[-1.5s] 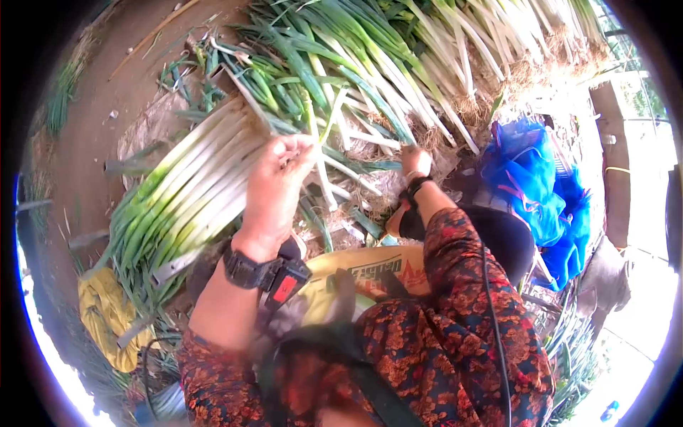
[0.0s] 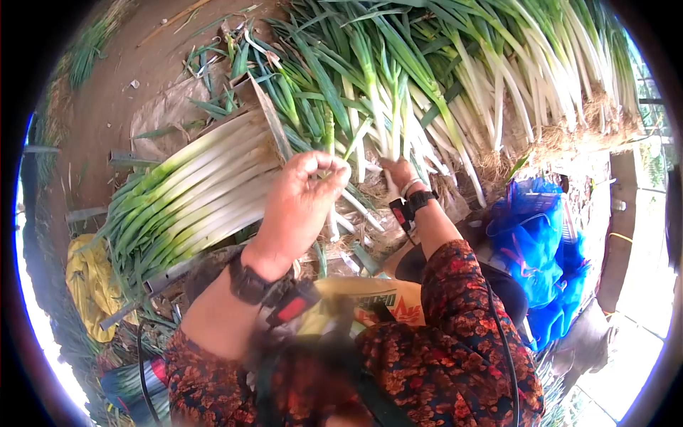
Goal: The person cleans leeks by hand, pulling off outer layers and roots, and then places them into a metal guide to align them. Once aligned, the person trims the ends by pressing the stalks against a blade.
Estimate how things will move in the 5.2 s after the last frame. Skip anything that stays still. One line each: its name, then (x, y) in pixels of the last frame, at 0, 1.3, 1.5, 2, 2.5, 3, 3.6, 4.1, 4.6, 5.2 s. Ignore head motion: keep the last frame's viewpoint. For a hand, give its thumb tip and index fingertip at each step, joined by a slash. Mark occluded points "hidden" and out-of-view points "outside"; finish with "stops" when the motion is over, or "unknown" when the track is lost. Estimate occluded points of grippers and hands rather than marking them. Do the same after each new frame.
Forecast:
small bunch of leeks: (386, 101) (215, 222) (188, 273) (99, 301) (178, 261) (186, 243) (173, 252) (172, 250) hidden hidden
left hand: (345, 175)/(344, 172) (278, 180)/(282, 175) (188, 163)/(211, 159) (45, 294)/(48, 287) (161, 257)/(172, 248) (147, 281)/(147, 285) (145, 266)/(142, 267) (142, 247)/(142, 247) (116, 270)/(101, 276) (304, 187)/(305, 170)
right hand: (384, 160)/(388, 159) (310, 315)/(327, 301) (321, 346)/(331, 329) (231, 266)/(207, 242) (268, 204)/(274, 194) (273, 200)/(279, 190) (276, 199)/(279, 186) (270, 202)/(274, 189) (269, 203)/(270, 191) (398, 191)/(402, 192)

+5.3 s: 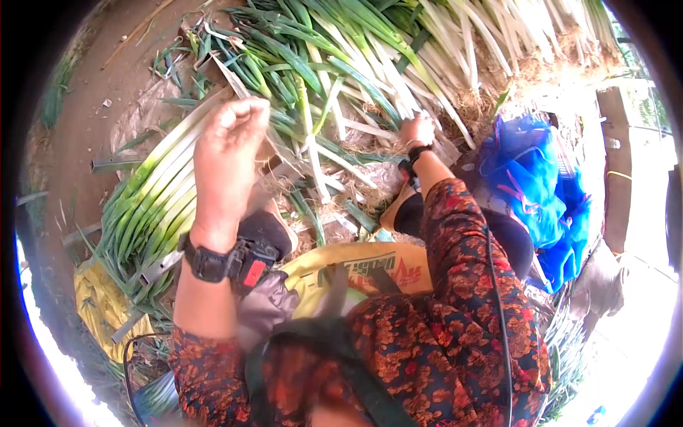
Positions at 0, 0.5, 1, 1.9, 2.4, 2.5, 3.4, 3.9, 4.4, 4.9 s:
long leek with loose outer layer: (381, 66) (354, 55) (318, 132) (256, 99) (235, 139) (227, 140) (155, 164) (147, 248) (181, 221) hidden
left hand: (265, 117)/(264, 107) (302, 99)/(306, 95) (320, 82)/(330, 88) (232, 81)/(265, 75) (187, 88)/(228, 78) (180, 91)/(217, 92) (91, 155)/(104, 150) (120, 261)/(141, 263) (168, 243)/(154, 237) (73, 279)/(68, 244)
right hand: (406, 119)/(419, 115) (345, 113)/(343, 117) (360, 278)/(354, 264) (290, 160)/(294, 164) (321, 218)/(321, 207) (333, 214)/(330, 206) (330, 246)/(328, 231) (215, 182)/(219, 173) (242, 167)/(246, 163) (377, 177)/(381, 175)

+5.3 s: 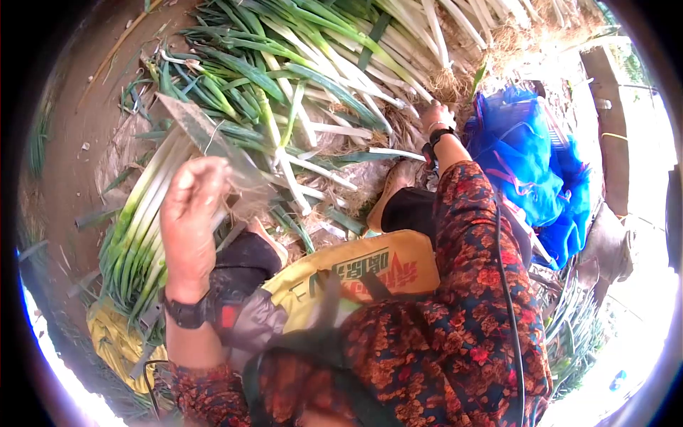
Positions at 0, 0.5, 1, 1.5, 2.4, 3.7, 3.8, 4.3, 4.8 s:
pair of thick leafy leeks: hidden (362, 47) (312, 48) (223, 142) (121, 372) (136, 369) (139, 365) (125, 348) (120, 231)
left hand: (214, 176)/(220, 165) (234, 164)/(241, 160) (225, 157)/(228, 151) (230, 156)/(245, 160) outside/(87, 383) (114, 374)/(105, 361) (111, 357)/(105, 344) (114, 367)/(108, 355) (113, 245)/(111, 244)
right hand: (428, 113)/(433, 104) (414, 107)/(420, 102) (349, 112)/(356, 105) (283, 242)/(283, 226) (319, 368)/(309, 347) (273, 364)/(274, 342) (275, 371)/(255, 347) (155, 277)/(147, 264) (159, 146)/(160, 135)

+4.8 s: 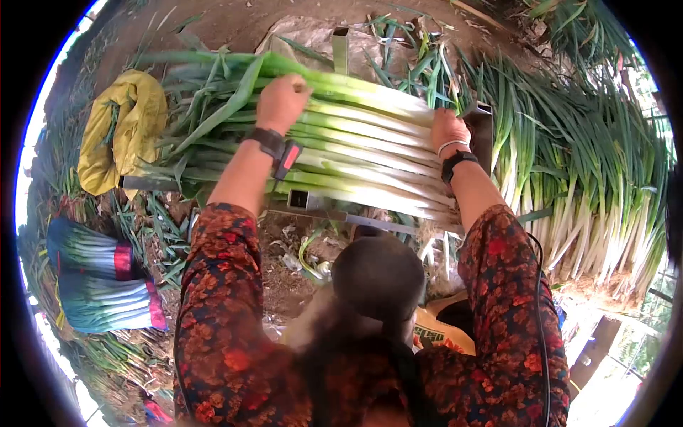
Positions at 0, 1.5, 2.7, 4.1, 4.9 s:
pair of thick leafy leeks: (326, 94) (303, 86) (325, 88) hidden hidden
handful of leeks with roots: hidden hidden hidden (516, 175) (528, 167)
left hand: (312, 92)/(304, 85) (257, 67)/(252, 58) (212, 93)/(203, 89) (530, 243)/(528, 241) (530, 232)/(526, 231)
right hand: (439, 119)/(442, 115) (417, 130)/(435, 111) (410, 126)/(436, 113) (508, 219)/(510, 218) (507, 213)/(502, 210)

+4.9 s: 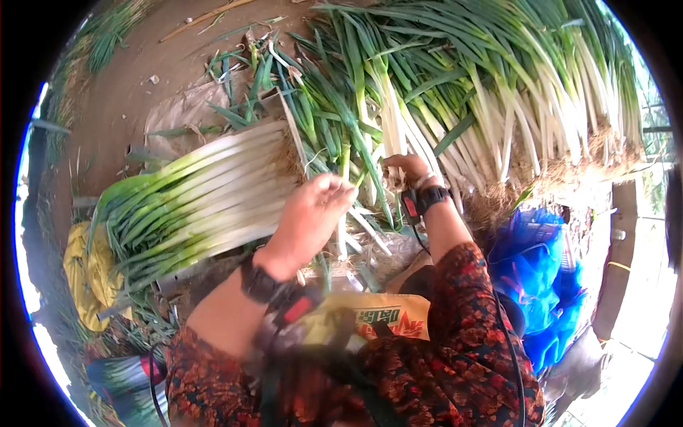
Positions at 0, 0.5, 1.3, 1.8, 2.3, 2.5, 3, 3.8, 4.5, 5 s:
handful of leeks with roots: (387, 98) (396, 227) (120, 216) (185, 219) (201, 204) hidden hidden hidden hidden hidden
thick bunch of leeks: hidden hidden hidden hidden hidden hidden hidden hidden (389, 118) (394, 145)
single slender leek: hidden hidden hidden hidden hidden hidden hidden (363, 111) (325, 116) (325, 116)
left hand: (348, 194)/(352, 193) (395, 164)/(414, 191) (78, 256)/(85, 232) (167, 222)/(162, 213) (175, 221)/(171, 208) (120, 210)/(119, 198) (352, 227)/(357, 214) (344, 197)/(346, 192) (332, 201)/(331, 195) (405, 206)/(398, 209)
right hand: (387, 162)/(385, 162) (441, 381)/(418, 376) (318, 274)/(324, 239) (280, 180)/(289, 174) (249, 224)/(249, 216) (299, 294)/(298, 287) (413, 207)/(414, 209) (415, 163)/(420, 159) (420, 179)/(434, 172) (445, 222)/(449, 219)

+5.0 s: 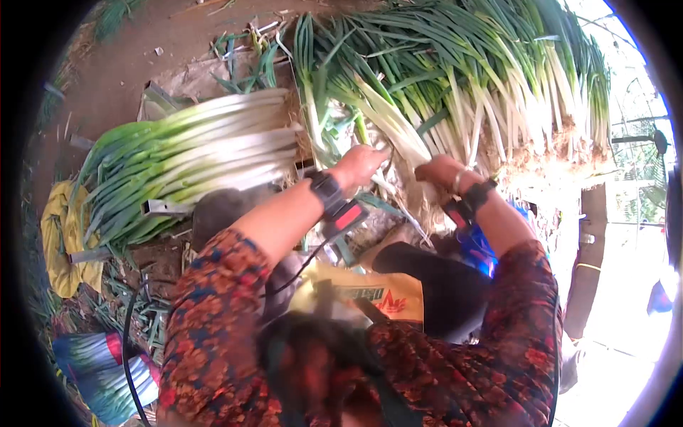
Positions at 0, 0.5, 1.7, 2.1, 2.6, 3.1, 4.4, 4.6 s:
thick bunch of leeks: (380, 112) (387, 194) (377, 186) (372, 188) (379, 187) (387, 178) (164, 142) (170, 140)
left hand: (388, 151)/(381, 160) (403, 208)/(404, 209) (389, 211)/(391, 213) (384, 210)/(390, 213) (396, 199)/(403, 199) (388, 194)/(415, 187) (160, 139)/(155, 122) (165, 145)/(162, 127)
right hand: (420, 177)/(423, 178) (400, 286)/(410, 292) (393, 142)/(398, 139) (391, 152)/(386, 158) (392, 281)/(399, 270) (384, 308)/(413, 277) (255, 108)/(256, 96) (257, 112)/(257, 99)

